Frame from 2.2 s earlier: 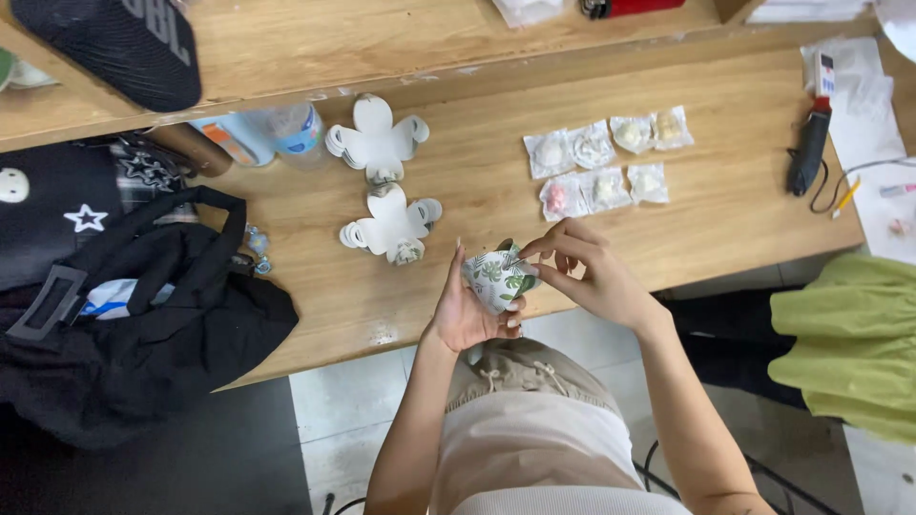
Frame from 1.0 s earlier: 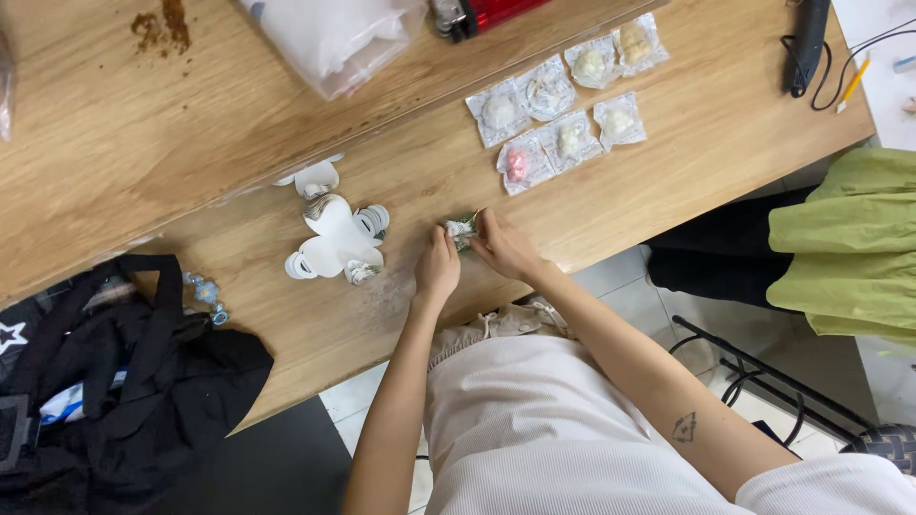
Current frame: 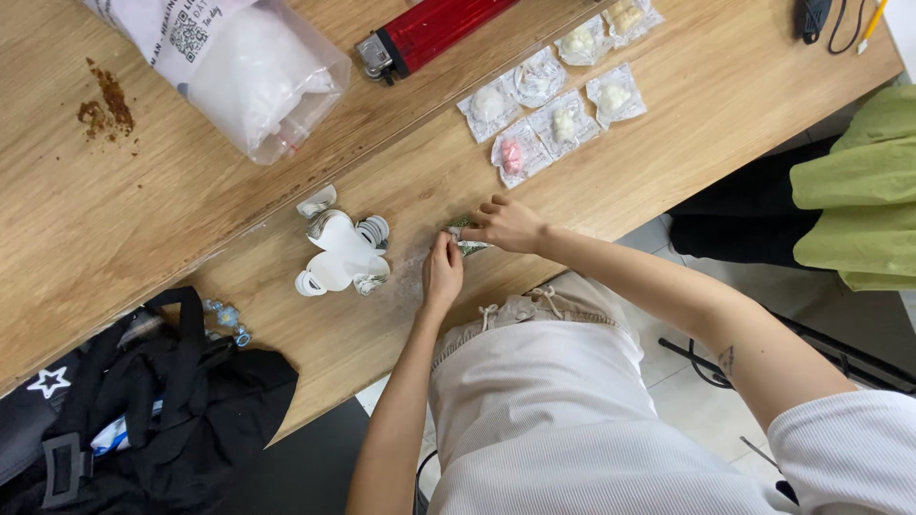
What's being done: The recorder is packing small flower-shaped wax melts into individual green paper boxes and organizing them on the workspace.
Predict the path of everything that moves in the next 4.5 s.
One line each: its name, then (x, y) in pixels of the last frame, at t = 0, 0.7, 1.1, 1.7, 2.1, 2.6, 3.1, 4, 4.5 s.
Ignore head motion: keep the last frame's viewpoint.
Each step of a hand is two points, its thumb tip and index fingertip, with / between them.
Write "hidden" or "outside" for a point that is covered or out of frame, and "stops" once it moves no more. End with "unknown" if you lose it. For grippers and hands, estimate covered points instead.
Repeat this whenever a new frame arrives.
green leaf-print paper box: (464, 239) (464, 223) (467, 226) (451, 243) (442, 243) (460, 220) (464, 227) (487, 226) (477, 228)
left hand: (454, 240)/(452, 241) (464, 233)/(458, 234) (476, 245)/(467, 230) (466, 245)/(448, 226) (484, 252)/(472, 250) (496, 261)/(490, 260) (473, 222)/(464, 218) (475, 225)/(470, 224) (479, 228)/(471, 230)
right hand: (482, 234)/(465, 230) (474, 249)/(468, 215) (499, 240)/(501, 231) (496, 228)/(499, 215) (443, 236)/(436, 204) (483, 218)/(477, 214) (490, 226)/(492, 209) (502, 237)/(492, 227) (493, 245)/(487, 222)

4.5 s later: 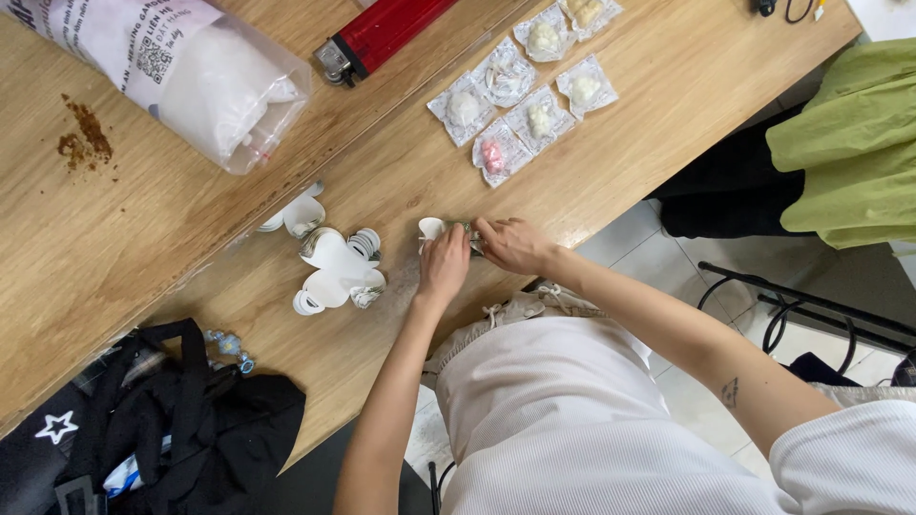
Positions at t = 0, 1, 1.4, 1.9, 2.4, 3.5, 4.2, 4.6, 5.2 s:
wrapped yellow and white flower wax melt: hidden (468, 230) (462, 235) (459, 225) (456, 222) (520, 234) (685, 77) (649, 71) (658, 57)
left hand: (468, 235)/(461, 238) (469, 274)/(441, 206) (477, 270)/(437, 216) (444, 222)/(454, 220) (426, 224)/(439, 226) (478, 219)/(499, 227) (595, 181)/(563, 174) (574, 218)/(552, 219) (498, 275)/(488, 294)
right hand: (484, 251)/(476, 228) (504, 234)/(498, 217) (471, 227)/(468, 205) (464, 211)/(461, 198) (478, 185)/(476, 187) (544, 195)/(530, 206) (707, 40)/(690, 61) (666, 34)/(659, 47) (672, 15)/(674, 10)

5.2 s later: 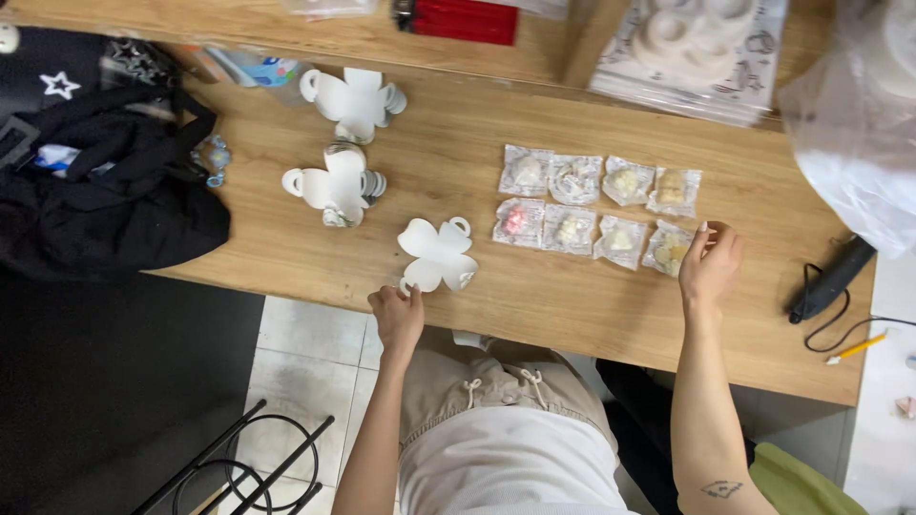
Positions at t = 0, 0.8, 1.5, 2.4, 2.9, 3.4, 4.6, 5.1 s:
green leaf-print paper box: (437, 255) (429, 251) (334, 180) (356, 203) (348, 201) (341, 196) (304, 191) (304, 191)
wrapped yellow and white flower wax melt: (670, 249) (609, 247) stops
left hand: (415, 285)/(396, 292) (388, 270)/(379, 254) (291, 171)/(288, 158) (350, 221)/(348, 178) (347, 224)/(343, 156) (355, 218)/(352, 155) (126, 178)/(138, 173) unknown
right hand: (701, 227)/(707, 226) (446, 232)/(453, 223) (335, 172)/(347, 161) (365, 193)/(386, 181) (387, 214)/(398, 211) (311, 217)/(309, 194) (272, 210)/(264, 186) outside

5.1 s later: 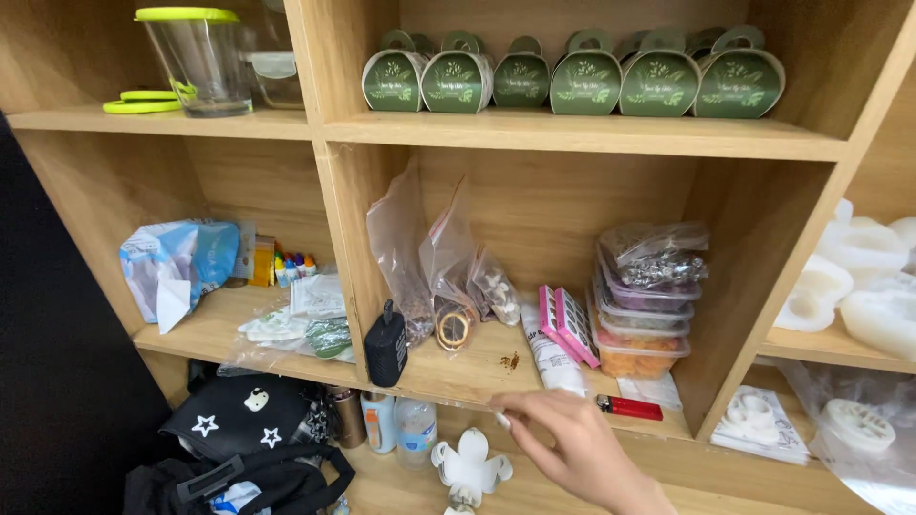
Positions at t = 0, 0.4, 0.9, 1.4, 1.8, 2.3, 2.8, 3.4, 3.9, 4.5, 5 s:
green leaf-print paper box: (455, 80) (455, 80) (475, 95) (470, 69) (523, 338) outside outside outside outside outside outside
right hand: (510, 422)/(497, 402) (523, 143)/(513, 112) (491, 61)/(494, 42) (499, 23)/(506, 14) (575, 311)/(573, 292) (591, 506)/(578, 480) outside outside outside outside outside

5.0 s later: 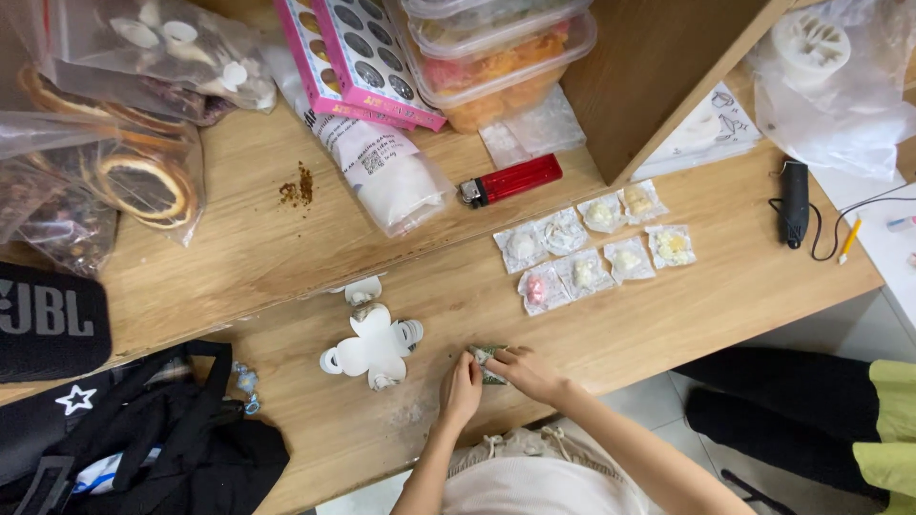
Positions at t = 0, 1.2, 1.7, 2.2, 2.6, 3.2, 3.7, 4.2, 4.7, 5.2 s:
green leaf-print paper box: (488, 365) (469, 343) (465, 346) (464, 354) (467, 349) (483, 349) (479, 348) (461, 331) (467, 330) (479, 339)
left hand: (475, 363)/(472, 365) (497, 359)/(491, 358) (510, 364)/(506, 353) (513, 390)/(505, 385) (462, 350)/(457, 349) (478, 344)/(474, 342) (484, 344)/(477, 342) (462, 332)/(452, 330) (465, 350)/(453, 339) (462, 372)/(447, 349)
right hand: (502, 372)/(493, 366) (518, 373)/(520, 365) (487, 344)/(470, 338) (471, 351)/(475, 346) (483, 354)/(485, 342) (501, 349)/(484, 340) (500, 350)/(496, 340) (477, 356)/(478, 316) (496, 365)/(498, 354) (506, 357)/(498, 314)

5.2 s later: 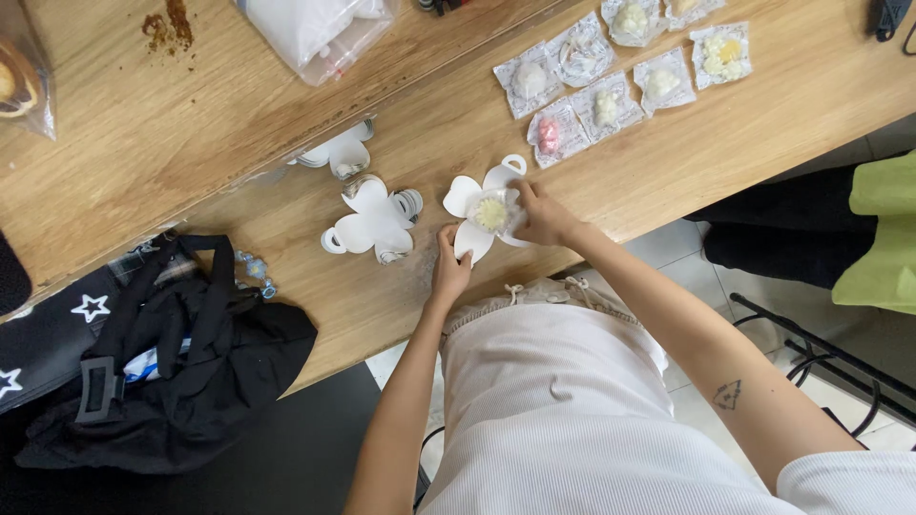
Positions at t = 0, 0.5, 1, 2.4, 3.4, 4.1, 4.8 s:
green leaf-print paper box: (487, 212) (481, 212) (481, 212) (500, 210) (492, 228) (365, 232) (391, 231)
wrapped pale yellow flower wax melt: (491, 213) (487, 220) (510, 214) (597, 186) (586, 189) stops
left hand: (470, 249)/(453, 226) (472, 252)/(465, 218) (492, 226)/(485, 220) (509, 238)/(502, 224) (478, 263)/(468, 255) (338, 260)/(330, 252) (358, 241)/(348, 215)
right hand: (518, 229)/(507, 182) (494, 218)/(506, 198) (521, 197)/(513, 200) (608, 162)/(607, 158) (519, 202)/(519, 182) (409, 215)/(420, 211) (420, 215)/(431, 230)

